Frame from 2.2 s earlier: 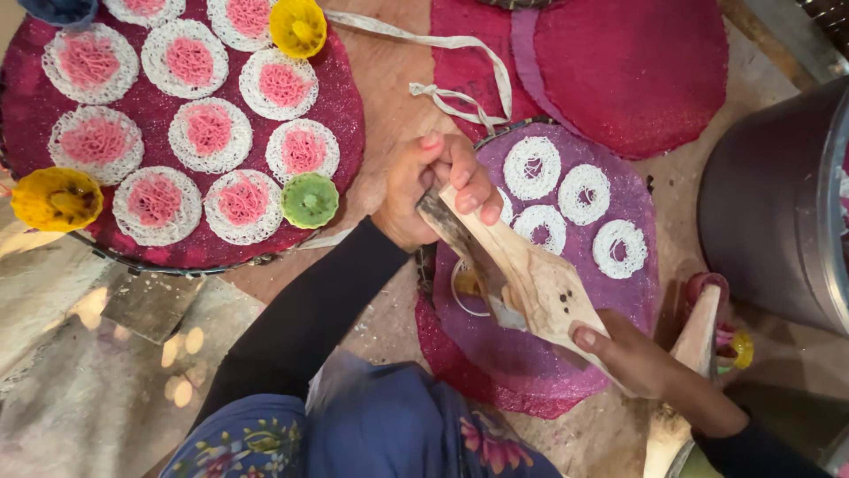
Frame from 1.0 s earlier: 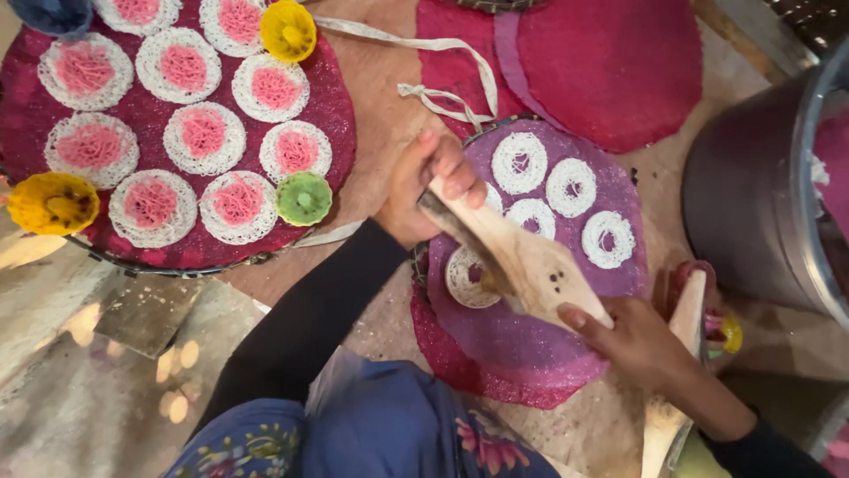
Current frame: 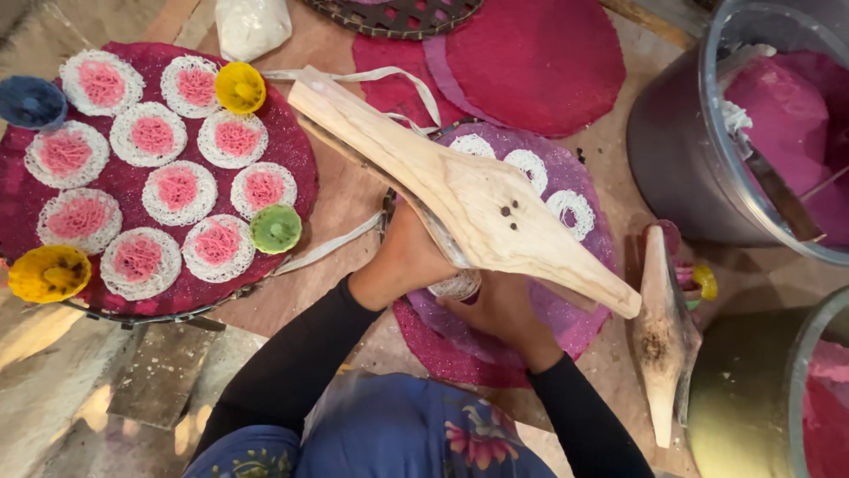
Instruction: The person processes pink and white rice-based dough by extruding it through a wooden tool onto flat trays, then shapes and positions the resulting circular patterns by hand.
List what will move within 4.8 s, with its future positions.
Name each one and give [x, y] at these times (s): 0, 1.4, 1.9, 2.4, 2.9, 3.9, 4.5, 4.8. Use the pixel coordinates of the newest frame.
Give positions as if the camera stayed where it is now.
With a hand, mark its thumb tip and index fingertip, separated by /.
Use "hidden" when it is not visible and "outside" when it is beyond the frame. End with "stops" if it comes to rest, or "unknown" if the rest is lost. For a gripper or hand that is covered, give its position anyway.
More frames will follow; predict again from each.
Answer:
wooden press plunger with handle: [484, 212] [772, 316] [768, 336] [690, 317] [625, 277] [672, 275] [583, 250] [546, 251]
wooden press holder with brass cylinder: [444, 239] [683, 293] [687, 319] [627, 303] [569, 275] [637, 258] [530, 254] [508, 262]
white plastic ring mold: [454, 278] [531, 280] [458, 302] [438, 304] [435, 318] [466, 289] [459, 262] [459, 262]
woven tray with purple cloth and white dough rings: [504, 246] [512, 247] [465, 274] [447, 288] [447, 288] [472, 269] [479, 244] [479, 244]
left hand: [492, 245]/[483, 187] [405, 261]/[377, 249] [391, 186]/[391, 172] [439, 290]/[446, 258] [418, 358]/[428, 346] [394, 273]/[370, 252] [510, 86]/[539, 26] [430, 101]/[474, 153]
right hand: [441, 302]/[463, 236] [648, 363]/[634, 329] [662, 389]/[643, 351] [612, 372]/[607, 353] [568, 345]/[560, 325] [604, 301]/[593, 300] [597, 330]/[565, 306] [583, 285]/[553, 301]

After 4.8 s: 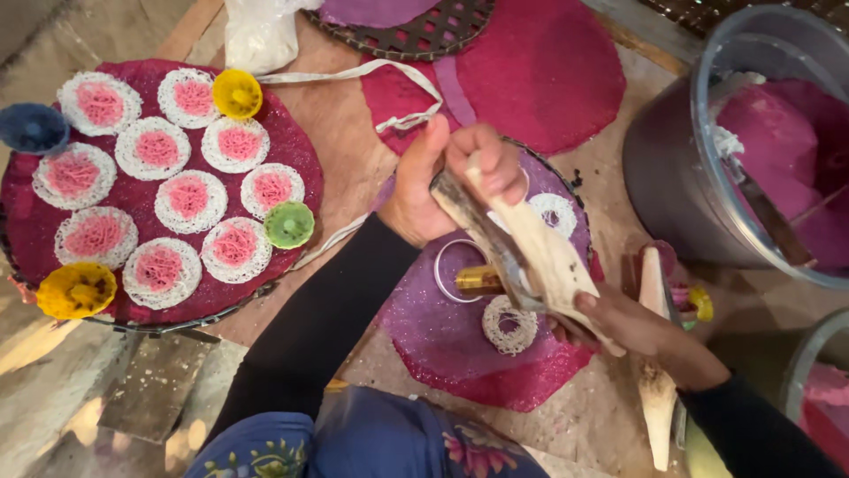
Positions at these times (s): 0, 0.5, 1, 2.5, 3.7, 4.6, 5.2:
wooden press plunger with handle: [547, 259] [502, 251] [517, 255] [574, 237] [681, 406] [627, 168] [540, 122]
wooden press holder with brass cylinder: [511, 270] [468, 258] [490, 269] [534, 226] [505, 323] [604, 354] [580, 208]
long metal knife: [769, 212] [769, 212] [769, 212] [769, 212] [769, 212] [785, 190] [777, 230]
left hand: [439, 117]/[480, 165] [409, 135]/[408, 179] [418, 152]/[419, 188] [477, 250]/[482, 244] [479, 335]/[511, 300] [607, 292]/[616, 274] [601, 162]/[572, 152]
right hand: [582, 294]/[554, 311] [522, 283]/[532, 306] [538, 281]/[566, 322] [582, 281]/[586, 279] [653, 368]/[722, 374] [737, 122]/[753, 110] [848, 253]/[836, 243]

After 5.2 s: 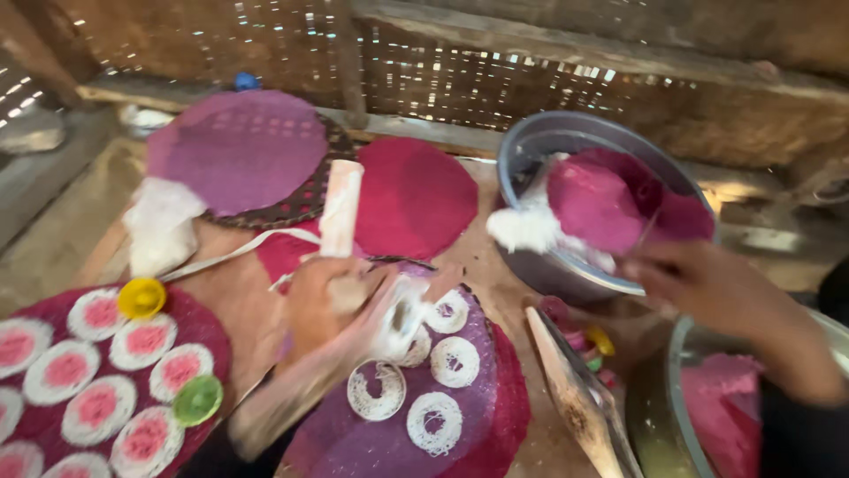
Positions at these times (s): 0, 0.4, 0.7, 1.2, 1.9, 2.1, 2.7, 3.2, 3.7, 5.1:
wooden press plunger with handle: [337, 266] [350, 272] [297, 274] [289, 256] [412, 404] [462, 387] [549, 394] [462, 424] [441, 336] [411, 356]
wooden press holder with brass cylinder: [395, 316] [418, 322] [352, 317] [355, 287] [309, 298] [306, 272] [383, 395] [403, 438] [390, 359] [382, 376]
long metal knife: [604, 263] [515, 326] [499, 364] [465, 371] [588, 255] stops
left hand: [393, 278]/[376, 276] [427, 302]/[402, 293] [371, 306]/[353, 295] [345, 282]/[297, 270] [338, 283]/[326, 264] [335, 290]/[329, 272] [403, 413]/[395, 365] [429, 476]/[421, 436] [261, 249]/[348, 217] [289, 280]/[312, 297]
right hand: [632, 271]/[630, 263] [526, 351]/[520, 318] [559, 410]/[535, 366] [486, 401]/[485, 376] [478, 370]/[458, 356] [506, 373]/[457, 364] [502, 447]/[525, 362] outside/[471, 382] [512, 368]/[492, 404] [462, 371]/[476, 395]

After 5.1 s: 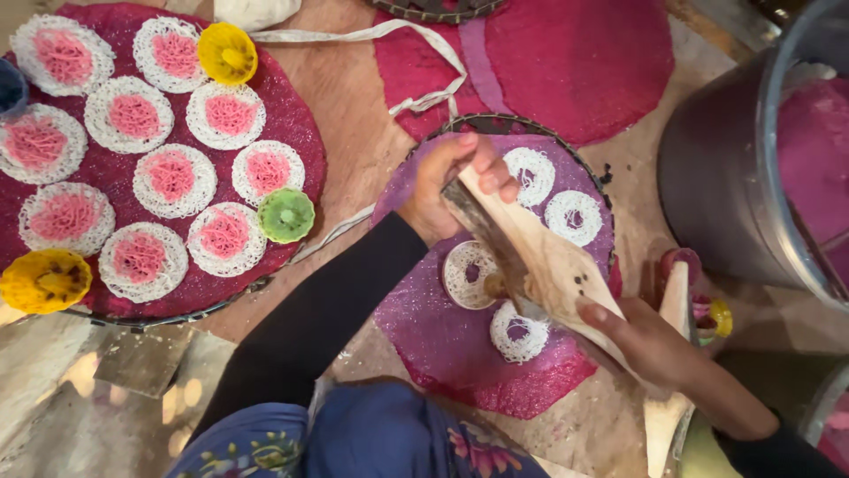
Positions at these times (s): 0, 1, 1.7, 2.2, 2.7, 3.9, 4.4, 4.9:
wooden press plunger with handle: [554, 272] [505, 240] [498, 229] [484, 205] [440, 185] [476, 186] [478, 191] [460, 178]
wooden press holder with brass cylinder: [511, 276] [446, 268] [443, 256] [438, 239] [401, 235] [437, 204] [444, 210] [425, 192]
white plastic ring mold: [474, 275] [474, 289] [473, 284] [474, 281] [470, 265] [419, 215] stops
left hand: [462, 122]/[482, 158] [497, 277]/[487, 205] [489, 267]/[482, 210] [489, 257]/[474, 197] [461, 244]/[445, 191] [318, 60]/[352, 105] [321, 74]/[356, 120] [303, 51]/[329, 104]
right hand: [589, 305]/[579, 326] [466, 318]/[483, 250] [472, 313]/[497, 254] [469, 313]/[487, 247] [440, 273]/[442, 222] [514, 210]/[505, 226] [513, 216]/[529, 253] [489, 209]/[516, 224]

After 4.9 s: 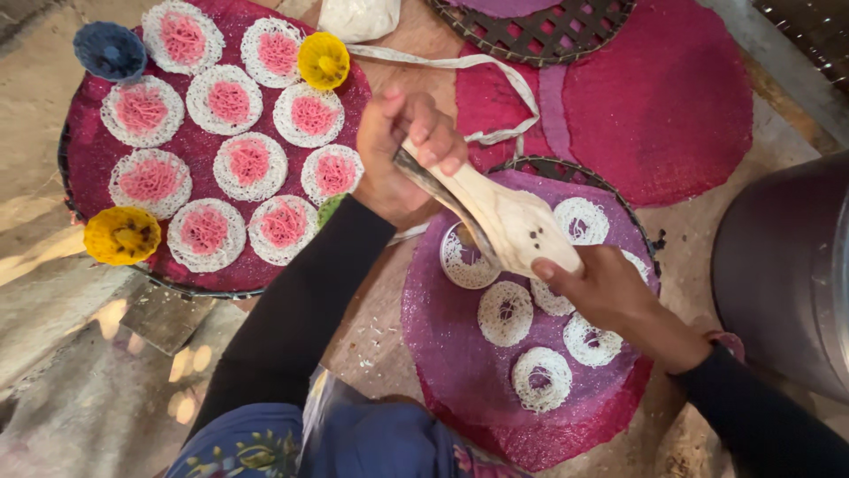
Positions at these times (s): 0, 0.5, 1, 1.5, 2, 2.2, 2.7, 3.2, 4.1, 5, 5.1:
wooden press plunger with handle: [517, 232] [532, 248] [490, 228] [361, 242] [358, 244] [363, 243] [353, 249] [372, 246] [530, 342] outside outside
wooden press holder with brass cylinder: [480, 239] [496, 258] [442, 249] [335, 283] [332, 286] [336, 282] [333, 291] [352, 287] [491, 387] [511, 442] [504, 417]
white plastic ring mold: [470, 255] [470, 255] [470, 279] [469, 297] [468, 311] stops
woven tray with purple cloth and white dough rings: [528, 292] [528, 292] [528, 292] [528, 292] [528, 292] [531, 285] [531, 296] [528, 295] [554, 299] stops
left hand: [396, 90]/[408, 142] [399, 96]/[449, 136] [511, 281]/[498, 218] [403, 286]/[376, 235] [416, 286]/[382, 223] [414, 286]/[382, 225] [410, 286]/[377, 229] [424, 282]/[390, 222] [577, 377]/[603, 346] [506, 446]/[504, 410] [531, 461]/[531, 424]
right hand: [538, 266]/[561, 283] [556, 283]/[582, 302] [487, 315]/[482, 253] [465, 314]/[493, 227] [542, 312]/[573, 255] [665, 249]/[667, 238] [628, 207]/[619, 200] [637, 234]/[637, 228] [650, 394]/[664, 360] outside outside

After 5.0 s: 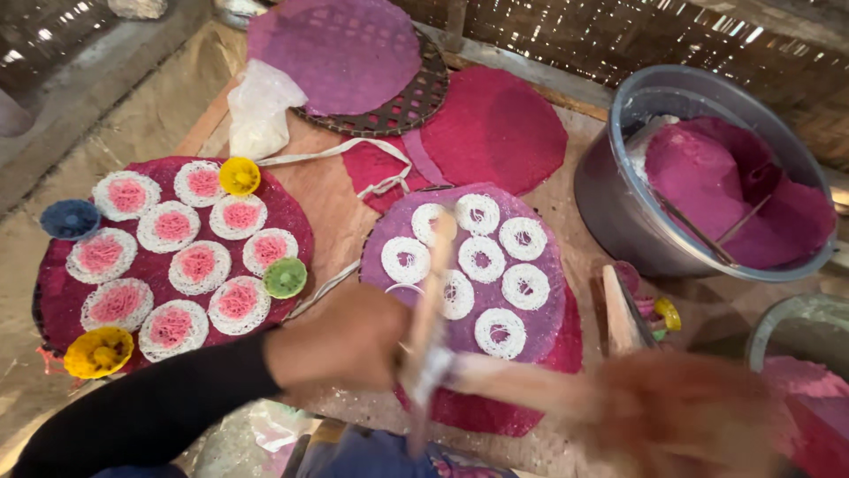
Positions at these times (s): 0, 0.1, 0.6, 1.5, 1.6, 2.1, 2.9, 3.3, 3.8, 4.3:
wooden press plunger with handle: [624, 405] [695, 400] [514, 236] [485, 226] [484, 226] [479, 228] [476, 242] [477, 235] [467, 172] [459, 189]
wooden press holder with brass cylinder: [427, 365] [408, 340] [492, 386] [568, 312] [571, 307] [556, 311] [547, 333] [520, 326] [511, 224] [525, 240]
long metal knife: [692, 228] [692, 228] [692, 228] [742, 134] [723, 120] [652, 134] [657, 148] [670, 219] [719, 214] [612, 306]
left hand: [422, 368]/[415, 346] [436, 362]/[431, 340] [517, 358]/[506, 341] [513, 303]/[520, 297] [509, 293]/[502, 283] [519, 298]/[523, 290] [519, 314]/[525, 306] [518, 296]/[499, 274] [530, 227]/[520, 209] [525, 247]/[531, 221]
right hand: [604, 392]/[640, 385] [647, 340]/[683, 322] [595, 211]/[588, 197] [726, 120]/[728, 122] [711, 118]/[714, 121] [657, 149]/[659, 152] [657, 160]/[659, 164] [662, 222]/[659, 220] [755, 245]/[752, 227] [614, 324]/[596, 273]

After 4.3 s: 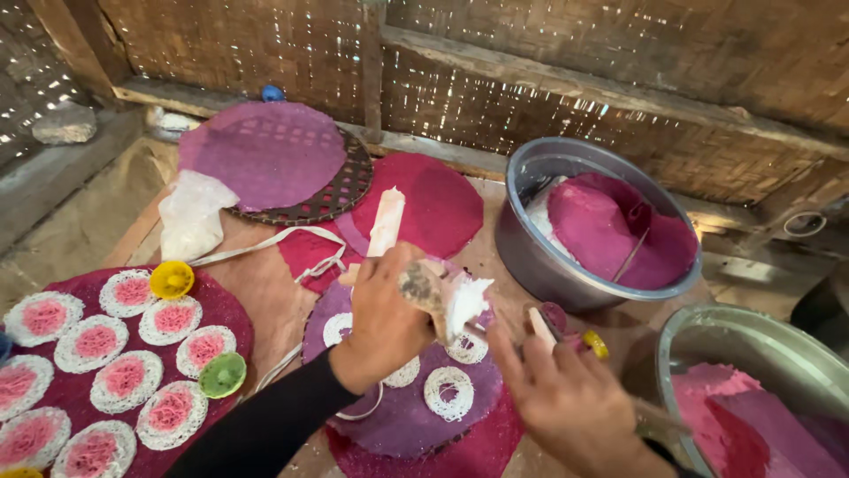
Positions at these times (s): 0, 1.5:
wooden press holder with brass cylinder: [444, 299] [427, 293]
long metal knife: [524, 352] [496, 387]
right hand: [534, 369]/[508, 323] [517, 401]/[516, 377]

